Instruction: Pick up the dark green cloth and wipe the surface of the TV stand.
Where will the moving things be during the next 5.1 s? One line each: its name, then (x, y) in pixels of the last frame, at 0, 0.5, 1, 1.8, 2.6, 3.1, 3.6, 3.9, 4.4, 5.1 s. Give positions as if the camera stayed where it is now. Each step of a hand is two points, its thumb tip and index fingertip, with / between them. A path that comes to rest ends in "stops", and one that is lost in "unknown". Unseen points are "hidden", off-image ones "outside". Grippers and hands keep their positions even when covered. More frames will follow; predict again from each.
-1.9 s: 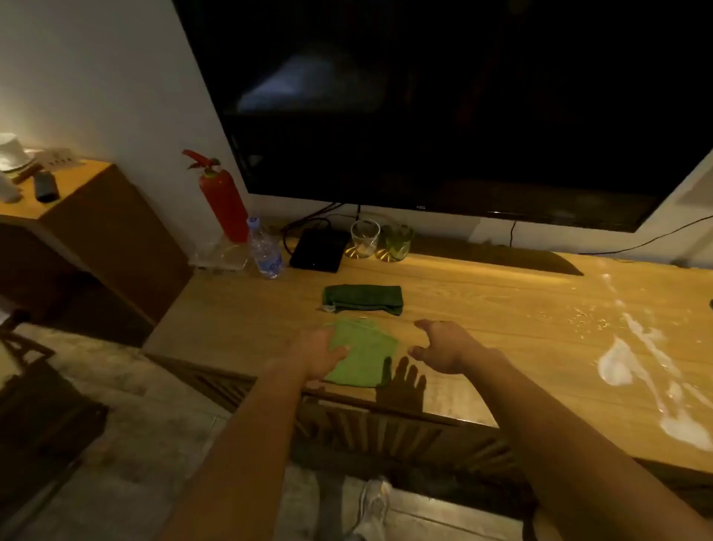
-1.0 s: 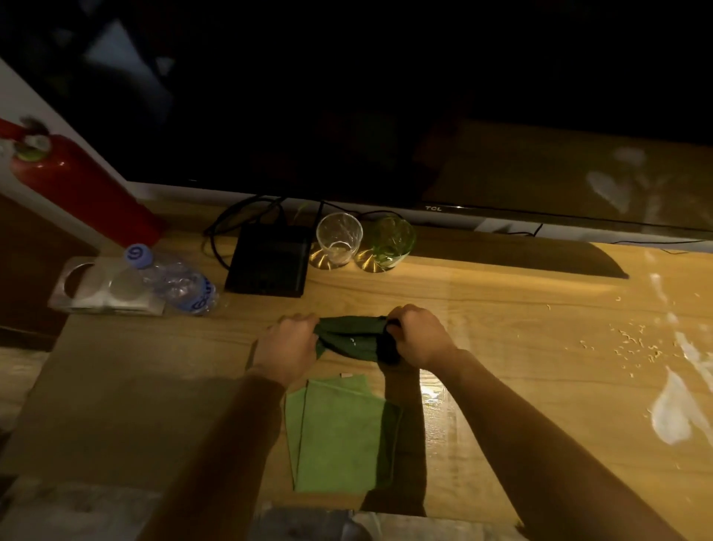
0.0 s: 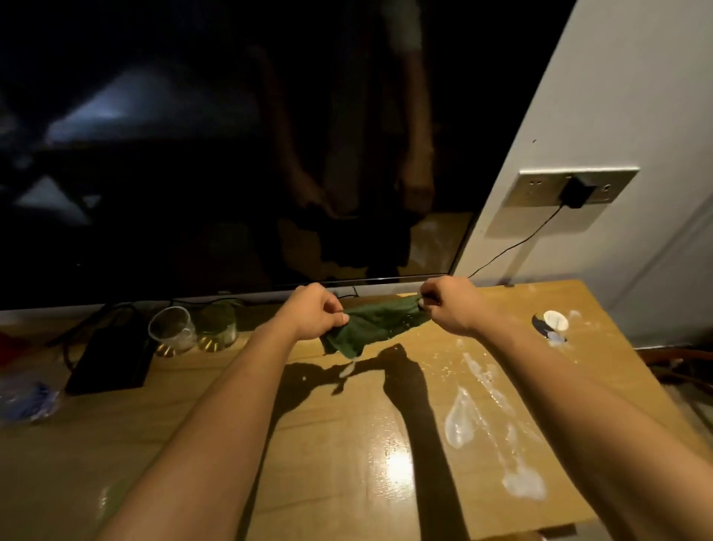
dark green cloth: (377, 322) (433, 314) (405, 309) (397, 304) (416, 367) (422, 400) (459, 447) (502, 479) (563, 532) outside
left hand: (348, 316)/(347, 319) (394, 296)/(394, 299) (377, 326)/(374, 315) (383, 319)/(383, 311) (398, 384)/(400, 370) (409, 423)/(409, 407) (452, 480)/(444, 454) (489, 508)/(480, 479) outside/(536, 532) outside
right hand: (423, 300)/(419, 298) (462, 294)/(464, 298) (431, 316)/(428, 313) (418, 311)/(413, 303) (445, 381)/(431, 366) (455, 404)/(445, 395) (492, 446)/(478, 435) (536, 483)/(517, 465) outside/(571, 517) outside/(566, 532)

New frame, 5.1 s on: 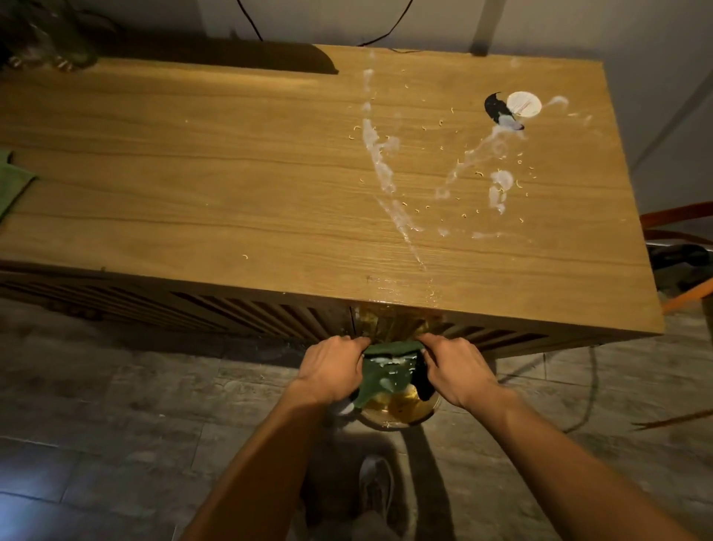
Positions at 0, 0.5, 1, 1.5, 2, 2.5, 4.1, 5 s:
dark green cloth: (391, 370) (404, 386) (347, 318) (110, 10) (153, 86) (177, 140) hidden outside
left hand: (361, 352)/(370, 335) (365, 364)/(376, 357) (289, 288)/(309, 292) outside (131, 107)/(144, 106) (157, 173)/(167, 160) unknown
right hand: (424, 348)/(415, 332) (431, 361)/(420, 362) (399, 283)/(386, 299) outside (192, 89)/(197, 98) (219, 153)/(223, 155) unknown

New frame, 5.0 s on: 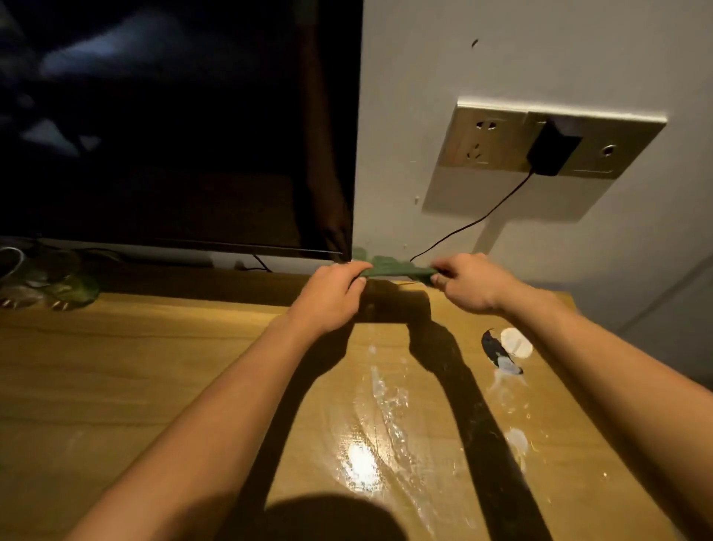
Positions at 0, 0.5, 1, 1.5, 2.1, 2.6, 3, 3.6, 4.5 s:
dark green cloth: (393, 268) (374, 301) (374, 292) (382, 350) (405, 460) outside outside outside outside
left hand: (365, 277)/(372, 261) (354, 314)/(360, 285) (357, 301)/(363, 282) (360, 368)/(366, 345) (376, 487)/(383, 453) outside outside outside outside
right hand: (431, 275)/(424, 275) (397, 329)/(394, 297) (389, 304)/(395, 294) (411, 370)/(409, 349) (445, 493)/(434, 456) outside outside outside outside

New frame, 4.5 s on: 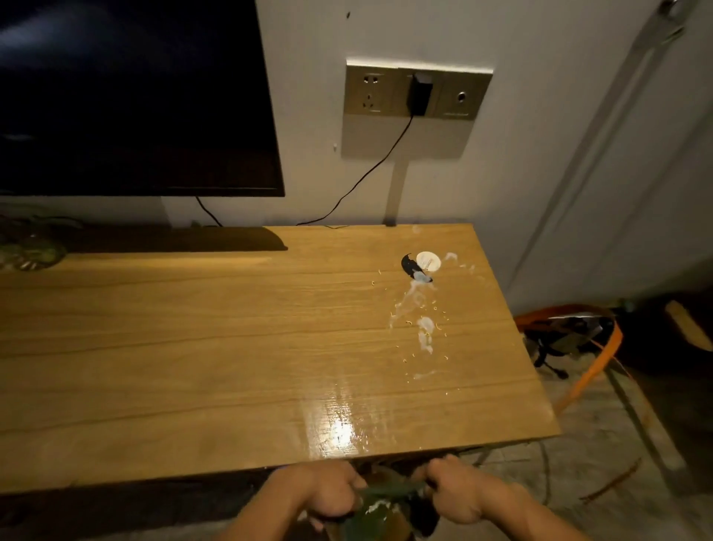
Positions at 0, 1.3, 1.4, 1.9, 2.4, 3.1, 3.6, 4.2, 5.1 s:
dark green cloth: (384, 508) (395, 237) (396, 244) (403, 284) (408, 336) (408, 439) (413, 536) (456, 407) (452, 225)
left hand: (359, 501)/(367, 515) (378, 254)/(378, 242) (378, 260)/(378, 248) (383, 302)/(385, 286) (385, 359)/(389, 338) (388, 486)/(385, 454) (381, 501)/(379, 481) (417, 378)/(416, 387) (430, 211)/(431, 211)
right hand: (426, 488)/(408, 491) (418, 252)/(410, 240) (420, 260)/(411, 247) (428, 306)/(423, 290) (435, 365)/(429, 344) (442, 472)/(432, 443) (437, 494)/(426, 474) (485, 380)/(488, 392) (470, 206)/(470, 214)

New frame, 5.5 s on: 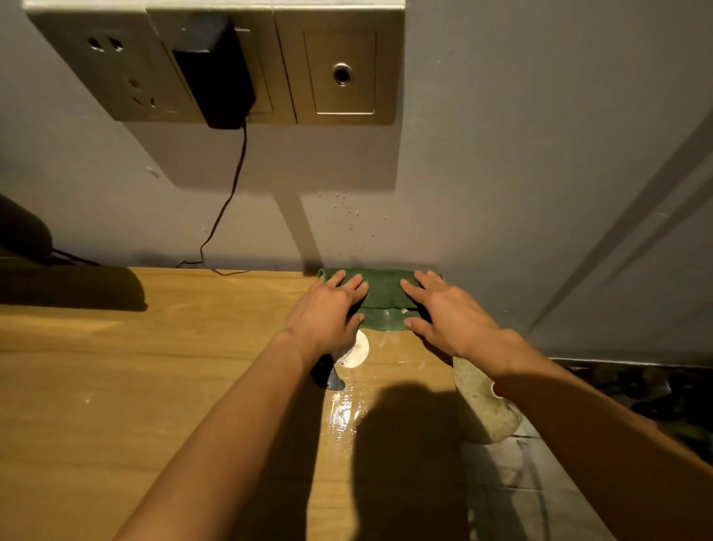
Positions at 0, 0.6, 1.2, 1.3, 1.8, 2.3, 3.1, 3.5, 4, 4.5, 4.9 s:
dark green cloth: (383, 296) (387, 309) (379, 391) (379, 409) (360, 515) outside outside outside (390, 365) (406, 292) (411, 366)
left hand: (362, 312)/(367, 278) (362, 317)/(369, 297) (354, 406)/(367, 378) (351, 424)/(366, 395) (324, 529)/(347, 493) outside outside outside (346, 380)/(359, 365) (380, 298)/(390, 282) (380, 373)/(396, 352)
right hand: (406, 318)/(403, 275) (418, 324)/(408, 295) (424, 425)/(409, 384) (421, 447)/(407, 403) outside/(395, 510) outside outside outside (436, 385)/(418, 366) (444, 307)/(424, 290) (451, 390)/(429, 368)

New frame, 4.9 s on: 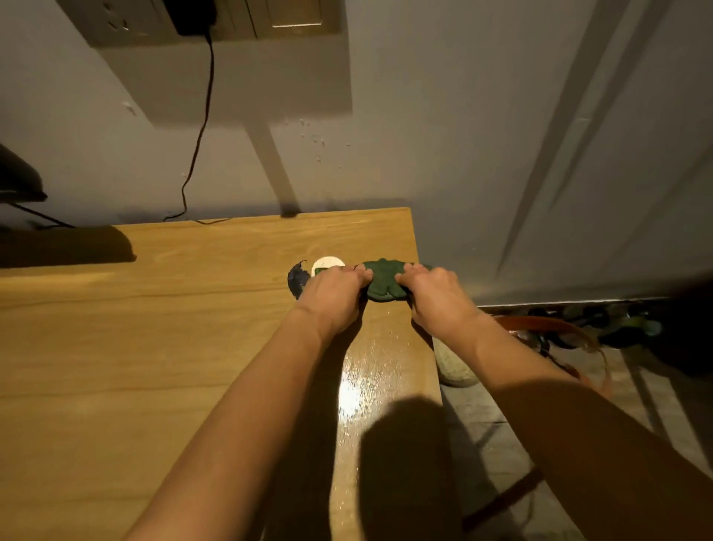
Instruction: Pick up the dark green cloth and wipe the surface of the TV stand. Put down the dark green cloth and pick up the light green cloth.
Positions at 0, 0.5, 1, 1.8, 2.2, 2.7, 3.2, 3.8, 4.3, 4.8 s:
dark green cloth: (384, 279) (394, 419) (306, 539) outside outside outside outside outside outside outside
left hand: (357, 286)/(370, 270) (355, 427)/(384, 398) outside/(290, 514) outside outside outside outside outside outside outside
right hand: (421, 294)/(401, 280) (440, 474)/(417, 424) outside outside outside outside outside outside outside outside

